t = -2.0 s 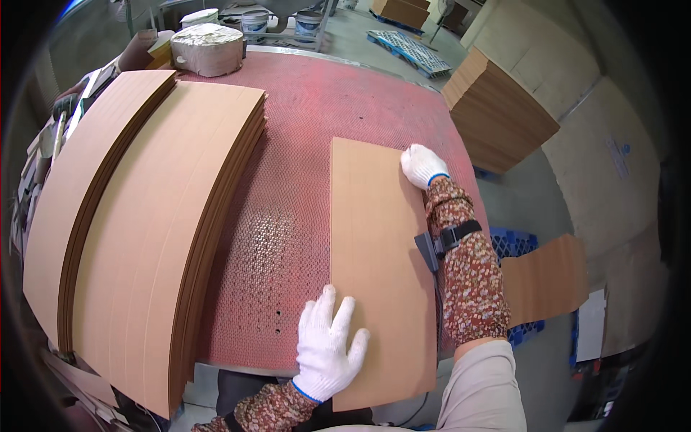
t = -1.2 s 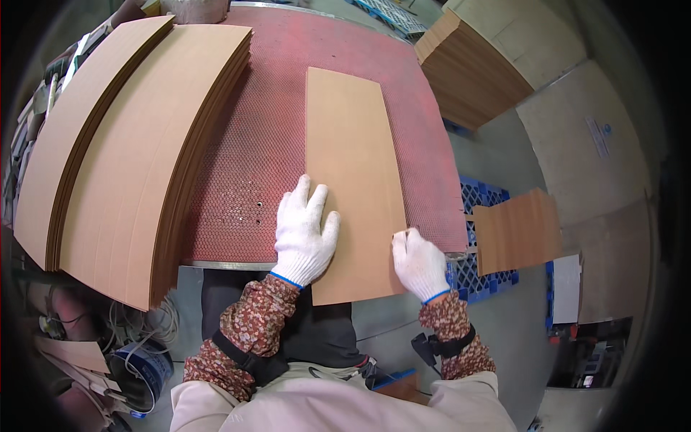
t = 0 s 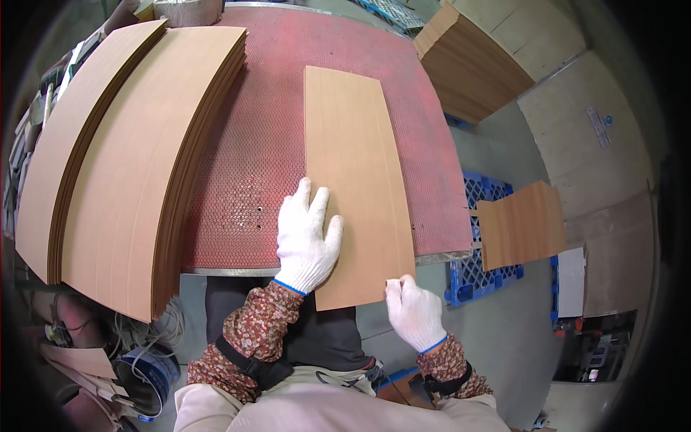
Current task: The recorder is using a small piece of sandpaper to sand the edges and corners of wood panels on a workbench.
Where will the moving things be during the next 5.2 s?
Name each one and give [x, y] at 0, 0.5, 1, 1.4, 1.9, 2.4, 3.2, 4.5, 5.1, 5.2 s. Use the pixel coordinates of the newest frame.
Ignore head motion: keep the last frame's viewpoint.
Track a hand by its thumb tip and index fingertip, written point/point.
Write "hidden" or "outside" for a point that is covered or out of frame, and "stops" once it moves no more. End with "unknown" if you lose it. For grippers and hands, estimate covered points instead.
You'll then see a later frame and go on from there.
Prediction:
small piece of sandpaper: [394, 282] [381, 132] [375, 99] [382, 88] [375, 96] [372, 168] [378, 286] [349, 92] [364, 61] [362, 61]
grooved light wood panel: [357, 181] [354, 153] [360, 192] [372, 215] [361, 173] [339, 156] [348, 169] [335, 146] [349, 155] [347, 155]
left hand: [333, 221]/[321, 191] [337, 207]/[323, 173] [345, 271]/[329, 231] [360, 301]/[344, 265] [346, 241]/[333, 205] [321, 194]/[310, 166] [323, 197]/[312, 171] [323, 204]/[311, 169] [342, 232]/[328, 191] [341, 231]/[327, 191]
right hand: [387, 286]/[396, 290] [377, 136]/[383, 144] [371, 101]/[376, 105] [378, 102]/[382, 103] [372, 100]/[377, 105] [367, 172]/[375, 179] [371, 289]/[381, 296] [342, 95]/[350, 101] [356, 69]/[361, 73] [354, 70]/[359, 74]

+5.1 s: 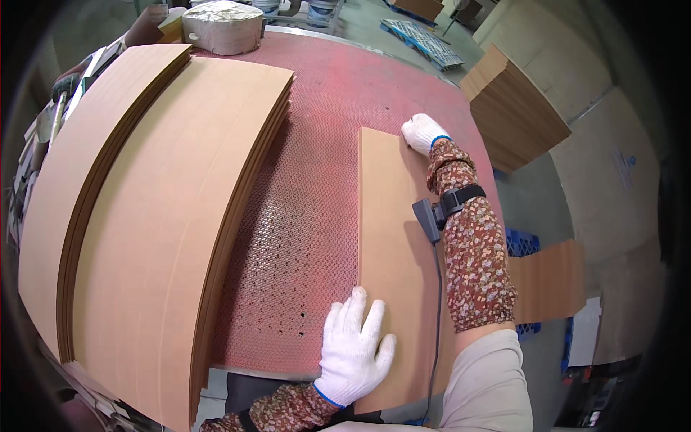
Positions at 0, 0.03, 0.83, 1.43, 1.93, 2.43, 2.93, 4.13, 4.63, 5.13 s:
small piece of sandpaper: [411, 120] [409, 120] [415, 300] [391, 410] [387, 402] [413, 295] [413, 172] [415, 217] [408, 379] [400, 414]
grooved light wood panel: [404, 259] [402, 260] [391, 296] [392, 312] [393, 302] [413, 255] [409, 280] [398, 289] [412, 313] [415, 313]
left hand: [388, 339]/[380, 303] [387, 338]/[379, 302] [372, 339]/[363, 312] [364, 340]/[357, 317] [352, 331]/[357, 311] [374, 298]/[382, 270] [376, 346]/[384, 317] [370, 338]/[375, 310] [370, 344]/[377, 327] [371, 344]/[378, 328]
right hand: [403, 129]/[406, 133] [401, 130]/[404, 134] [402, 310]/[411, 307] [386, 412]/[394, 415] [381, 406]/[389, 410] [406, 307]/[411, 307] [407, 177]/[411, 180] [404, 227]/[412, 229] [402, 385]/[409, 384] [392, 418]/[400, 422]

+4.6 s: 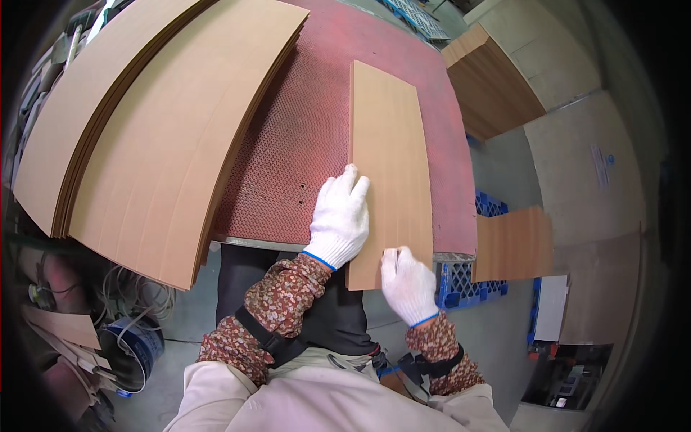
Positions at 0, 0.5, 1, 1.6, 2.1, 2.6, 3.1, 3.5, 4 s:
small piece of sandpaper: [391, 252] [385, 292] [376, 281] [386, 117] [393, 83] [386, 66] [365, 102] [377, 215] [384, 291]
grooved light wood panel: [392, 171] [393, 174] [392, 170] [389, 155] [401, 172] [392, 175] [363, 154] [389, 164] [395, 175]
left hand: [358, 202]/[364, 181] [359, 205]/[365, 188] [358, 202]/[362, 186] [365, 185]/[367, 176] [377, 236]/[382, 223] [370, 244]/[375, 228] [335, 197]/[335, 188] [358, 200]/[357, 194] [362, 201]/[363, 197]
right hand: [386, 254]/[392, 260] [378, 296]/[386, 304] [369, 284]/[379, 291] [380, 118]/[385, 128] [383, 88]/[388, 92] [379, 80]/[385, 81] [356, 102]/[362, 111] [371, 223]/[377, 225] [380, 292]/[386, 300]

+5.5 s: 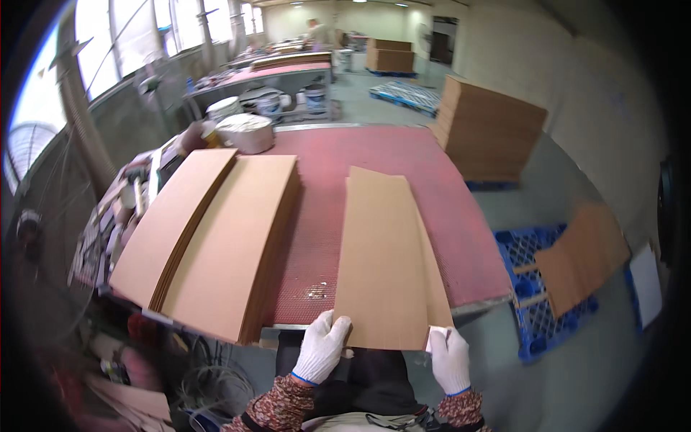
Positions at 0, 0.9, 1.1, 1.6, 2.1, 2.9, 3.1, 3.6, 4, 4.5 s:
small piece of sandpaper: [437, 336] [314, 326] [293, 321] [274, 313] [411, 316] [457, 315] [453, 317] [459, 311] [454, 319] [470, 317]
grooved light wood panel: [383, 257] [263, 255] [256, 250] [247, 241] [238, 235] stops
grooved light wood panel: [434, 286] [434, 286] [434, 286] [434, 286] [434, 286] [397, 257] [395, 260] [399, 256] [405, 261] [405, 258]
left hand: [346, 317]/[352, 316] [225, 342]/[210, 326] [236, 338]/[225, 323] [210, 326]/[205, 313] [356, 358]/[353, 350] [382, 326]/[393, 336] [381, 326]/[391, 336] [387, 322]/[396, 337] [382, 326]/[390, 337] [369, 318]/[356, 320]
right hand: [432, 333]/[434, 335] [306, 322]/[306, 304] [286, 316]/[286, 309] [268, 306]/[271, 298] [413, 310]/[406, 307] [458, 309]/[455, 309] [455, 310]/[451, 312] [461, 303]/[457, 309] [457, 311]/[454, 317] [470, 315]/[467, 320]

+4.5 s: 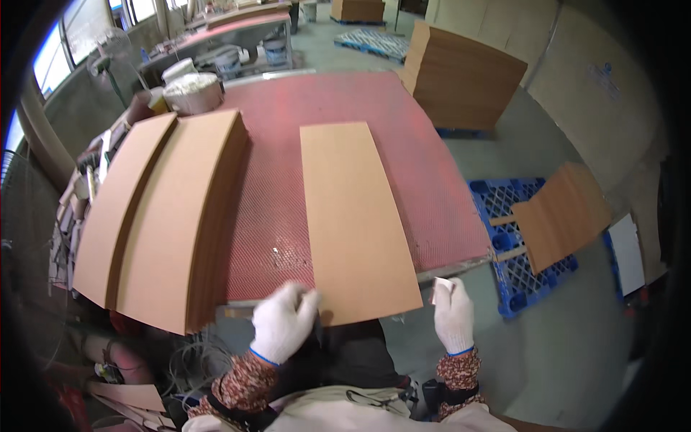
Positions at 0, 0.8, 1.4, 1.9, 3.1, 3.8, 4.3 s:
small piece of sandpaper: [442, 288] [396, 314] [375, 218] [348, 131] [363, 149] [395, 292] [385, 324]
grooved light wood panel: [355, 219] [332, 217] [321, 198] [315, 185] [327, 208] [326, 220] [327, 220]
left hand: [316, 297]/[302, 298] [311, 237]/[296, 217] [308, 227]/[293, 202] [303, 227]/[287, 197] [317, 245]/[302, 220] [307, 243]/[295, 222] [308, 242]/[295, 222]
right hand: [441, 287]/[438, 291] [390, 315]/[399, 318] [370, 228]/[377, 228] [342, 133]/[353, 137] [356, 151]/[367, 156] [386, 297]/[397, 299] [379, 326]/[389, 332]

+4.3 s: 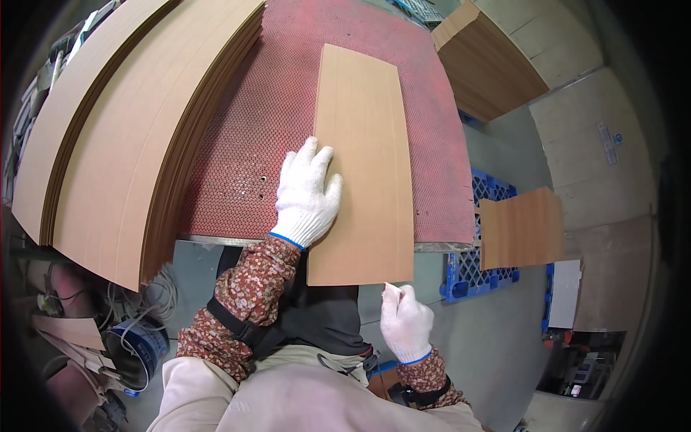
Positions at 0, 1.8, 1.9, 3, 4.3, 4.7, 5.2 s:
small piece of sandpaper: [392, 289] [407, 69] [403, 69] [401, 211] [389, 257] [390, 136] [394, 84]
grooved light wood panel: [364, 160] [376, 158] [373, 159] [365, 162] [371, 157] [367, 152] [383, 166]
left hand: [332, 178]/[325, 150] [349, 222]/[345, 182] [351, 225]/[347, 184] [337, 184]/[330, 154] [342, 182]/[336, 152] [345, 184]/[336, 151] [363, 224]/[356, 184]
right hand: [386, 291]/[394, 298] [391, 73]/[397, 78] [394, 76]/[399, 80] [393, 216]/[399, 221] [380, 266]/[384, 267] [381, 141]/[387, 146] [385, 91]/[391, 93]

